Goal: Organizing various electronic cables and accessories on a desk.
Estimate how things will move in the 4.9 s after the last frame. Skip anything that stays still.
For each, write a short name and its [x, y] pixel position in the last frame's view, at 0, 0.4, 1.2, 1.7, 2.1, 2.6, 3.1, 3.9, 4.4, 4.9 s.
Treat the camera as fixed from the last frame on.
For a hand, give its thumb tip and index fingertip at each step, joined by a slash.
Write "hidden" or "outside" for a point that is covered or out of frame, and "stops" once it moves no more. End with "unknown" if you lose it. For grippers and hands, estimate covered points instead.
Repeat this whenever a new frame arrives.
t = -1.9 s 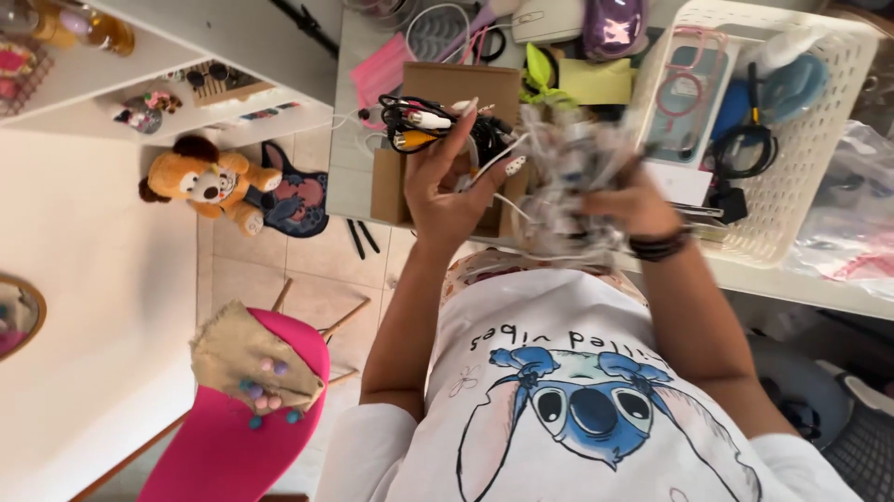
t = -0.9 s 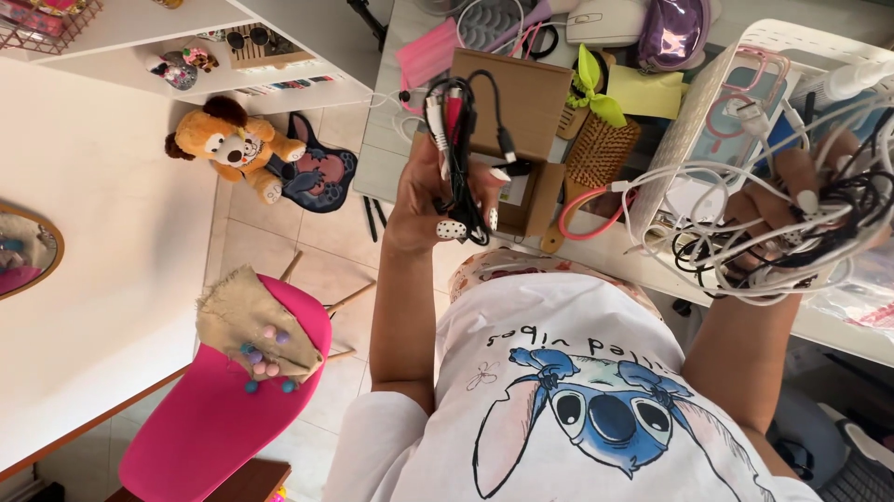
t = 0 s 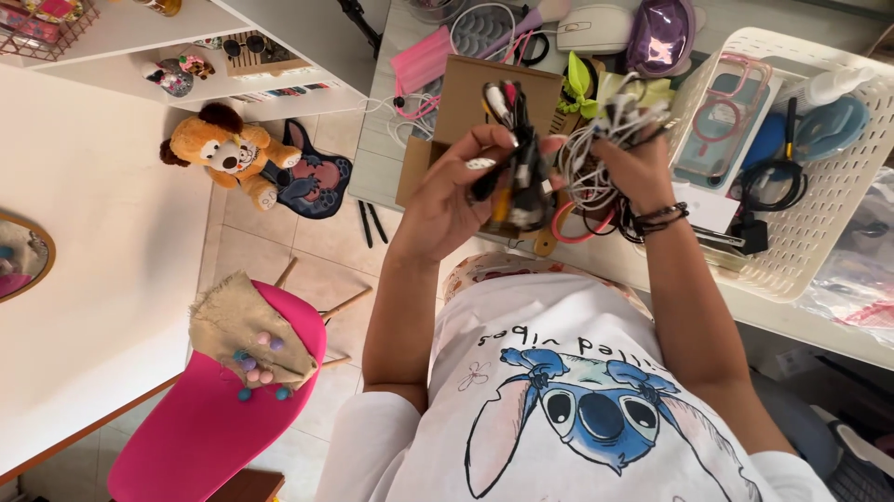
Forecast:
black AV cable bundle with colored plugs: [517, 156] [532, 151] [537, 157] [470, 182] [486, 194] [504, 185] stops
tangle of white and black cables: [609, 153] [587, 148] [587, 148] [587, 148] [585, 140] [654, 157] [773, 166] [793, 158] [764, 155] [767, 178]
left hand: [484, 167]/[504, 145] [511, 204]/[531, 148] [506, 207]/[490, 189] [437, 197]/[456, 163] [462, 206]/[476, 177] [495, 179]/[510, 147] [671, 200]/[683, 154] [656, 169]/[652, 145] [619, 140]/[623, 107] [680, 209]/[686, 157]
right hand: [599, 142]/[608, 116] [593, 163]/[608, 118] [603, 173]/[566, 164] [711, 154]/[707, 115] [549, 187]/[560, 135] [654, 198]/[684, 170] [747, 228]/[752, 159] [759, 212]/[835, 146] [769, 205]/[848, 153] [727, 220]/[829, 141]

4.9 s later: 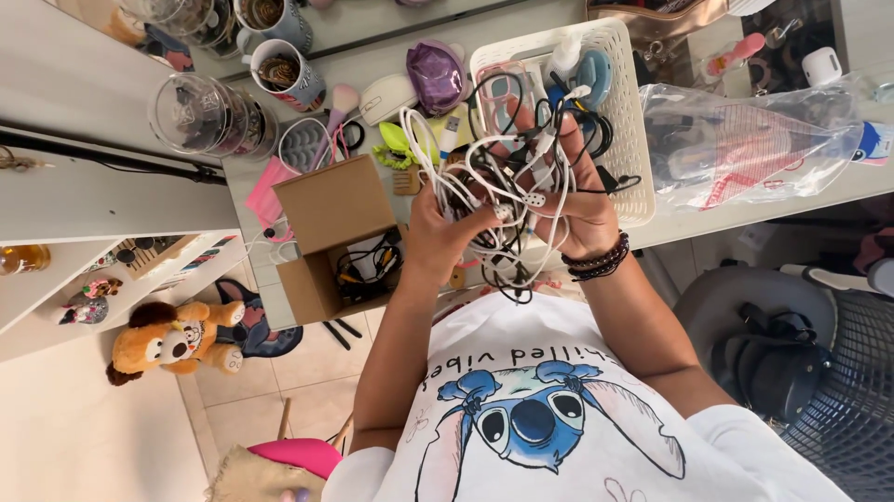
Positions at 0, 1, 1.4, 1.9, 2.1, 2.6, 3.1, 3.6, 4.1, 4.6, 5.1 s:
tangle of white and black cables: [506, 181] [450, 190] [429, 209] [393, 229] [380, 223] [328, 267] [293, 306] [255, 288] [253, 280] [275, 259] [303, 240]
short white cable: hidden hidden hidden hidden hidden [429, 214] [415, 225] [422, 219] [429, 234] [377, 230] [291, 203]
left hand: [500, 214]/[486, 169] [358, 194]/[392, 168] [348, 200]/[391, 171] [319, 229]/[376, 194] [340, 216]/[387, 183] [361, 304]/[345, 260] [265, 297]/[275, 286] [221, 282]/[239, 253] [200, 279]/[234, 210] [229, 257]/[271, 187] [318, 242]/[311, 190]
right hand: [536, 205]/[558, 115] [602, 172]/[595, 124] [546, 201]/[570, 78] [517, 227]/[520, 110] [461, 250]/[442, 157] [333, 394]/[311, 279] [444, 245]/[418, 200] [456, 223]/[439, 215] [471, 228]/[453, 226] [412, 193]/[391, 193] [297, 216]/[302, 212]

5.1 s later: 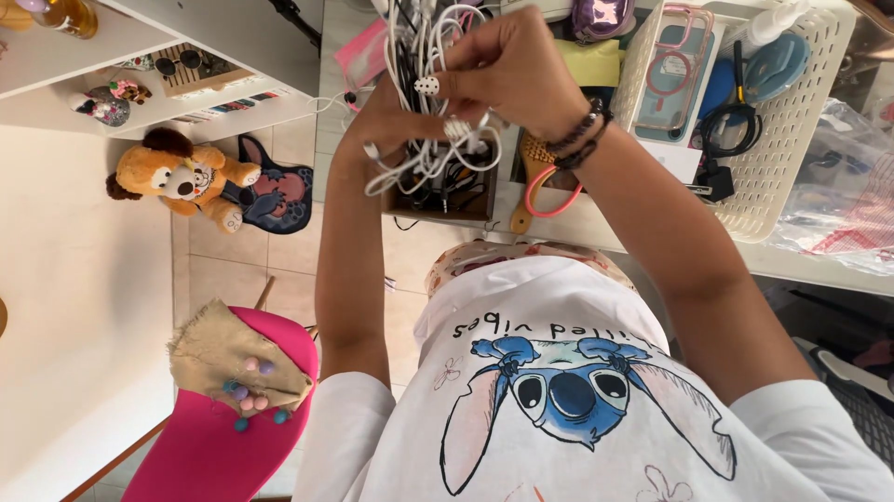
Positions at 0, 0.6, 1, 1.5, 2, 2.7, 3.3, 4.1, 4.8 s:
tangle of white and black cables: [433, 112] [467, 140] [461, 180] [464, 185] [472, 182] [472, 182] [455, 191] [484, 212] [484, 212]
cardboard box with black printed lid: [447, 160] [449, 137] [450, 143] [459, 145] [455, 153] [452, 149] [454, 159] [482, 211] [482, 211]
left hand: [442, 123]/[450, 63] [466, 169]/[466, 139] [447, 185]/[459, 160] [410, 225]/[410, 190] [505, 202]/[484, 168] [467, 221]/[456, 178] [458, 226]/[455, 181] [386, 90]/[434, 119] [361, 148]/[354, 95]
right hand: [441, 81]/[444, 80] [513, 177]/[527, 131] [518, 181]/[529, 160] [522, 175]/[527, 132] [514, 178]/[514, 139] [510, 197]/[510, 160] [483, 213]/[472, 179] [561, 115]/[557, 98] [479, 126]/[464, 104]

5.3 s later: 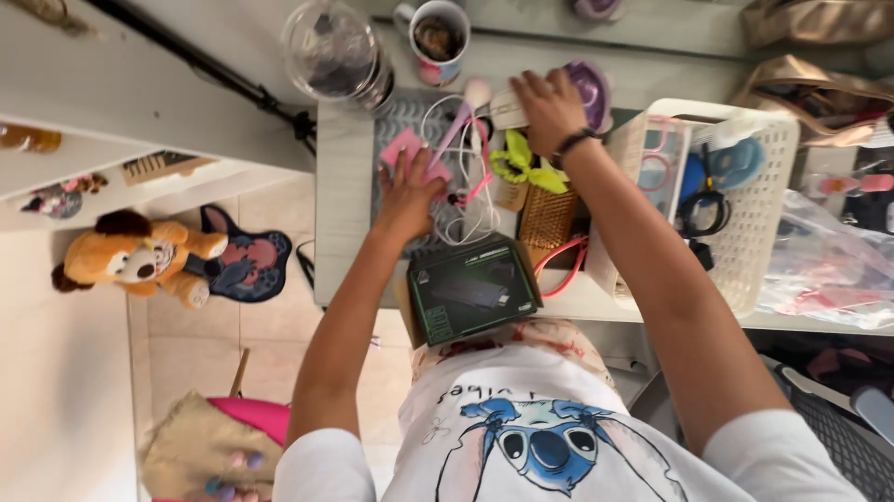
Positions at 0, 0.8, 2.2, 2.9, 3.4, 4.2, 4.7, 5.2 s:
white wired mouse: [520, 107] outside outside outside outside outside outside outside
pink pouch with cord: [411, 156] [381, 170] [404, 216] stops
left hand: [426, 218]/[443, 185] [372, 162]/[358, 159] [698, 498]/[685, 488] [553, 501]/[539, 494] [552, 489]/[553, 478] [490, 472]/[486, 476] outside outside
right hand: [535, 126]/[515, 76] [869, 156]/outside outside outside/[694, 486] outside outside outside/[559, 468] outside/[568, 499]

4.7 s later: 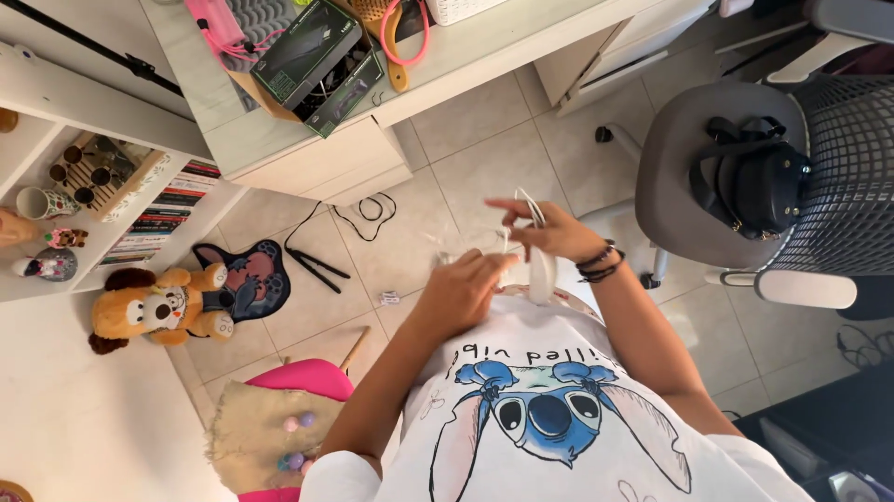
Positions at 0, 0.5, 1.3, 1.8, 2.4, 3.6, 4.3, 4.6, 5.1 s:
white wired mouse: [542, 272] [539, 267] [553, 280] [525, 248] [591, 249] [614, 250] [613, 267] [611, 276] [604, 292]
left hand: [493, 281]/[513, 258] [509, 308]/[512, 298] [455, 177]/[451, 164] [486, 153]/[458, 158] [383, 149]/[379, 170] [275, 206]/[286, 219] [512, 243]/[512, 225] [532, 236]/[528, 224] [450, 170]/[444, 139]
right hand: [511, 240]/[490, 215] [514, 229]/[501, 229] [525, 212]/[516, 219] [520, 177]/[509, 181] [549, 185]/[542, 195] [587, 202]/[593, 201] [573, 195]/[578, 218] [572, 201]/[574, 227] [563, 233]/[567, 250]

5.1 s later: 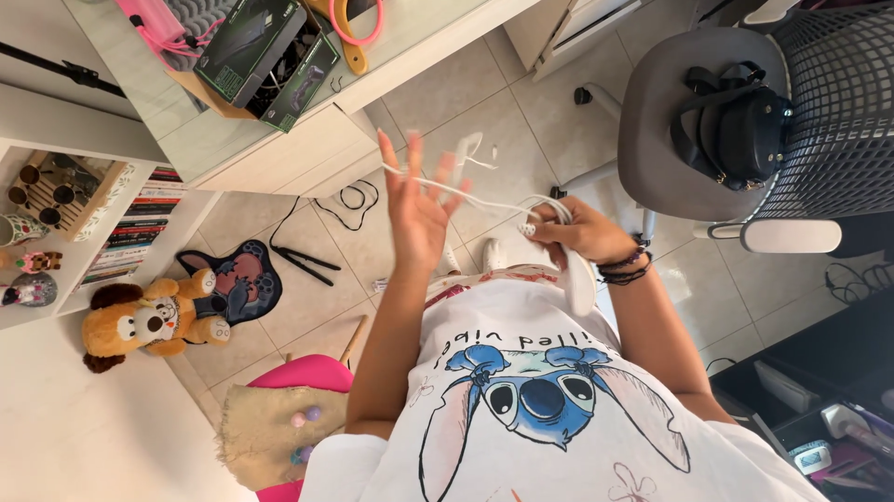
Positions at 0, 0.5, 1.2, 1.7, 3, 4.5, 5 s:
white wired mouse: [578, 279] [561, 268] [541, 232] [587, 207] [696, 238] [510, 162] [495, 142]
left hand: [407, 170]/[401, 136] [464, 179]/[453, 158] [422, 269]/[432, 248] [154, 318]/[185, 310] [405, 236]/[398, 223] [505, 236]/[503, 239] [499, 228]/[494, 222]
right hand: [533, 223]/[539, 239] [545, 188]/[527, 209] [525, 181]/[516, 157] [595, 152]/[584, 133] [694, 164]/[658, 170] [546, 157]/[510, 129] [606, 91]/[523, 90]

